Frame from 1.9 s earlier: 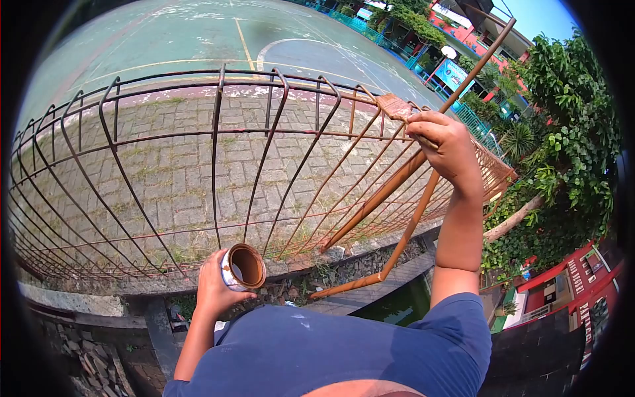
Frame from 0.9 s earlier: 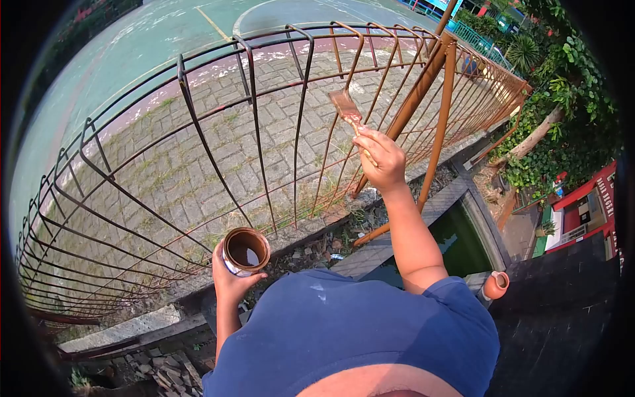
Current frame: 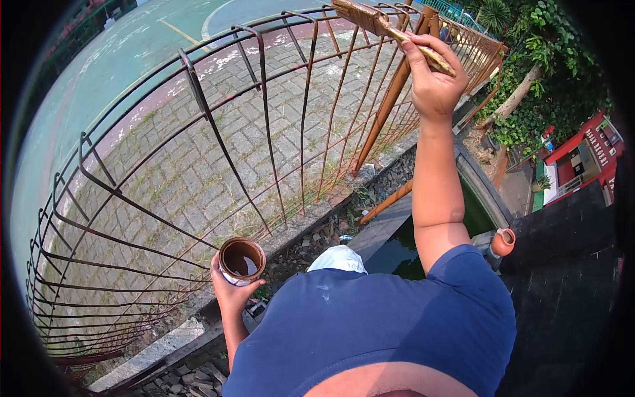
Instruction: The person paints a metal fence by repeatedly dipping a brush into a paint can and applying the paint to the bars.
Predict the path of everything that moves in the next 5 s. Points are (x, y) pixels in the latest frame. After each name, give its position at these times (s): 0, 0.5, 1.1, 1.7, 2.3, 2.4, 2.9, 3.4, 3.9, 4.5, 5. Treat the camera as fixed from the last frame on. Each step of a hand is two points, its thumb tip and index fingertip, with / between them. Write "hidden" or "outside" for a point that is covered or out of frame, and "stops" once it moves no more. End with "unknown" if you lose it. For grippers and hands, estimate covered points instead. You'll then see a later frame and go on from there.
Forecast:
open can of brown paint: (241, 261) (264, 249) (267, 252) (284, 228) (303, 222) (301, 220) (294, 215) (275, 231) (272, 237) (271, 248) (272, 252)
wooden-handled paintbrush: (392, 34) (376, 43) (340, 110) (328, 211) (328, 207) (331, 197) (375, 115) (329, 142) (330, 130) (329, 148) (320, 178)
left hand: (268, 281)/(219, 252) (290, 262)/(239, 245) (294, 265)/(243, 250) (300, 251)/(262, 214) (313, 246)/(284, 203) (314, 244)/(279, 203) (314, 239)/(268, 203) (296, 253)/(250, 224) (294, 257)/(247, 229) (293, 266)/(246, 241) (295, 271)/(248, 245)
right hand: (405, 42)/(410, 35) (379, 65)/(381, 61) (355, 126)/(352, 122) (349, 215)/(347, 211) (341, 210)/(331, 207) (346, 196)/(341, 190) (395, 120)/(396, 114) (343, 153)/(338, 150) (345, 146)/(340, 143) (339, 164)/(336, 161) (333, 187)/(327, 186)

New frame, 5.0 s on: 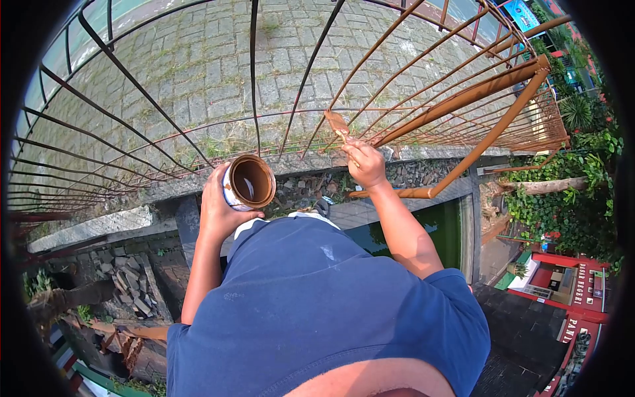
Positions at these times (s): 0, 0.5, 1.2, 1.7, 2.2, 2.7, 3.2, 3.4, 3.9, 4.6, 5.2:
open can of brown paint: (248, 184) (247, 186) (249, 187) (261, 190) (257, 186) (236, 184) (214, 177) (214, 182) (237, 195) (253, 207) (201, 185)
wooden-handled paintbrush: (342, 134) (363, 132) (353, 132) (355, 131) (363, 124) (353, 144) (344, 132) (360, 129) (359, 130) (377, 124) (362, 112)
left hand: (261, 217)/(226, 163) (259, 219)/(226, 166) (259, 219)/(226, 167) (279, 221)/(238, 171) (274, 219)/(234, 166) (254, 216)/(215, 166) (223, 210)/(197, 155) (227, 216)/(198, 163) (259, 227)/(215, 179) (277, 235)/(229, 193) (215, 219)/(183, 164)
right hand: (349, 151)/(345, 146) (364, 144)/(369, 141) (351, 145)/(354, 141) (356, 140)/(360, 135) (353, 140)/(348, 131) (352, 153)/(351, 148) (343, 142)/(345, 138) (354, 139)/(358, 136) (355, 147)/(355, 142) (380, 130)/(384, 128) (366, 130)/(367, 122)

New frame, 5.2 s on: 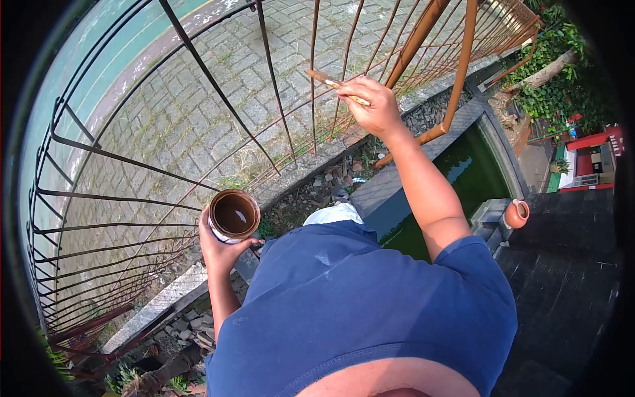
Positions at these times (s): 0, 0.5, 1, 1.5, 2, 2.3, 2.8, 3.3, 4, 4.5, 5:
open can of brown paint: (233, 216) (238, 226) (245, 215) (263, 186) (273, 174) (266, 170) (257, 181) (253, 214) (249, 218) (253, 216) (259, 213)
wooden-handled paintbrush: (335, 85) (324, 116) (372, 28) (306, 195) (287, 171) (303, 147) (353, 159) (329, 139) (331, 139) (331, 143) (334, 158)
left hand: (259, 239)/(209, 206) (263, 246)/(214, 222) (271, 235)/(218, 209) (277, 211)/(238, 168) (284, 198)/(254, 151) (281, 199)/(238, 153) (274, 211)/(230, 167) (268, 240)/(231, 199) (261, 243)/(230, 200) (265, 243)/(235, 197) (272, 243)/(246, 195)
right hand: (348, 99)/(344, 92) (337, 129)/(329, 127) (381, 53)/(383, 48) (341, 207)/(333, 205) (302, 179)/(288, 178) (320, 143)/(317, 135) (375, 165)/(374, 162) (341, 145)/(342, 143) (345, 147)/(346, 146) (341, 146)/(341, 146) (341, 162)/(341, 162)

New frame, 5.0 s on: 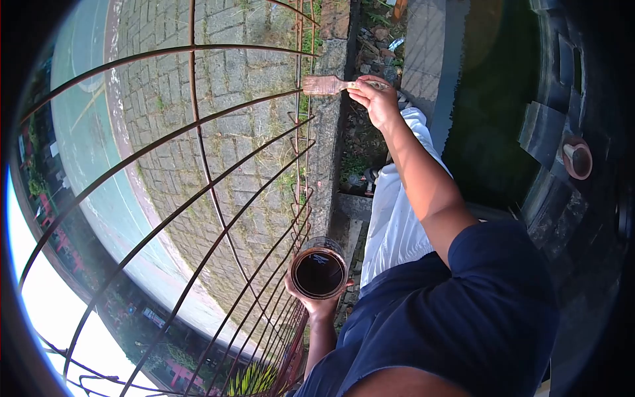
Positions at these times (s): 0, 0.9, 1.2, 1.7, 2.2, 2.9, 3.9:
open can of brown paint: (319, 270) (331, 253) (331, 249) (335, 247) (344, 244) (354, 240) (358, 234)
wooden-handled paintbrush: (342, 85) (352, 89) (356, 84) (341, 78) (322, 76) (320, 66) (305, 63)
left hand: (358, 285)/(289, 270) (360, 270)/(300, 252) (358, 263)/(299, 245) (363, 264)/(303, 245) (372, 260)/(314, 242) (381, 256)/(324, 236) (386, 248)/(332, 226)
right hand: (355, 81)/(355, 79) (360, 84)/(361, 82) (364, 81)/(365, 80) (352, 71)/(351, 68) (326, 81)/(323, 77) (325, 76)/(319, 72) (314, 75)/(305, 71)

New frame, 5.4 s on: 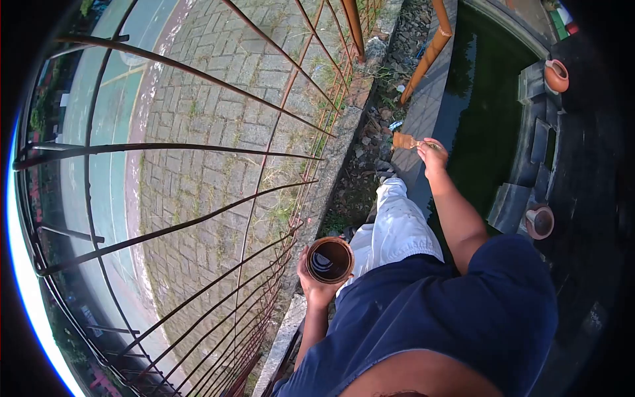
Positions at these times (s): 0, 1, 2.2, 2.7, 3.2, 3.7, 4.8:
open can of brown paint: (329, 260) (296, 283) (288, 292) (303, 258) (321, 210) (335, 247) (340, 243)
wooden-handled paintbrush: (415, 143) (392, 284) (291, 324) (361, 276) (398, 134) (340, 110) (332, 126)
left hand: (353, 275)/(303, 255) (325, 292)/(262, 281) (309, 296)/(264, 296) (327, 268)/(272, 256) (355, 229)/(288, 212) (360, 263)/(309, 242) (364, 259)/(314, 236)
right hand: (420, 143)/(424, 139) (431, 295)/(438, 283) (291, 326)/(289, 321) (386, 277)/(382, 275) (422, 132)/(420, 126) (345, 112)/(342, 108) (341, 128)/(337, 124)

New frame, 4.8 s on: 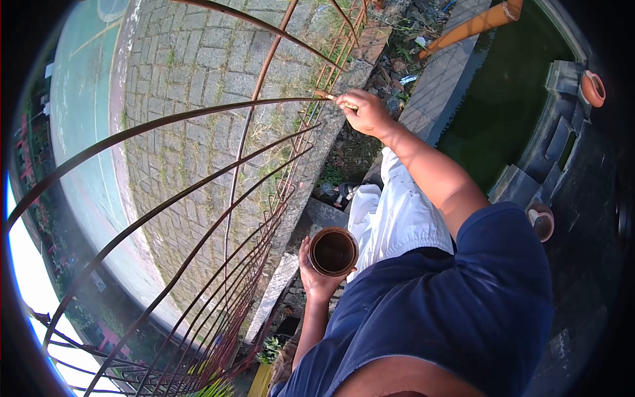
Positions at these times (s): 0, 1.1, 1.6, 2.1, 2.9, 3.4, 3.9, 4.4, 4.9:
open can of brown paint: (332, 252) (335, 254) (328, 261) (319, 275) (319, 269) (322, 263) (326, 261) (329, 258) (311, 272)
wooden-handled paintbrush: (334, 99) (369, 101) (369, 99) (329, 123) (342, 134) (327, 126) (331, 119) (362, 109) (415, 125)
left hand: (356, 270)/(303, 244) (356, 272)/(309, 246) (350, 278)/(301, 255) (340, 288)/(294, 270) (337, 284)/(295, 261) (339, 278)/(300, 253) (344, 276)/(303, 249) (345, 275)/(306, 248) (336, 286)/(282, 268)
right hand: (345, 103)/(341, 96) (371, 98)/(373, 93) (375, 101)/(377, 98) (339, 124)/(339, 120) (349, 138)/(348, 133) (337, 131)/(332, 126) (338, 125)/(333, 120) (374, 113)/(378, 110) (428, 130)/(432, 121)

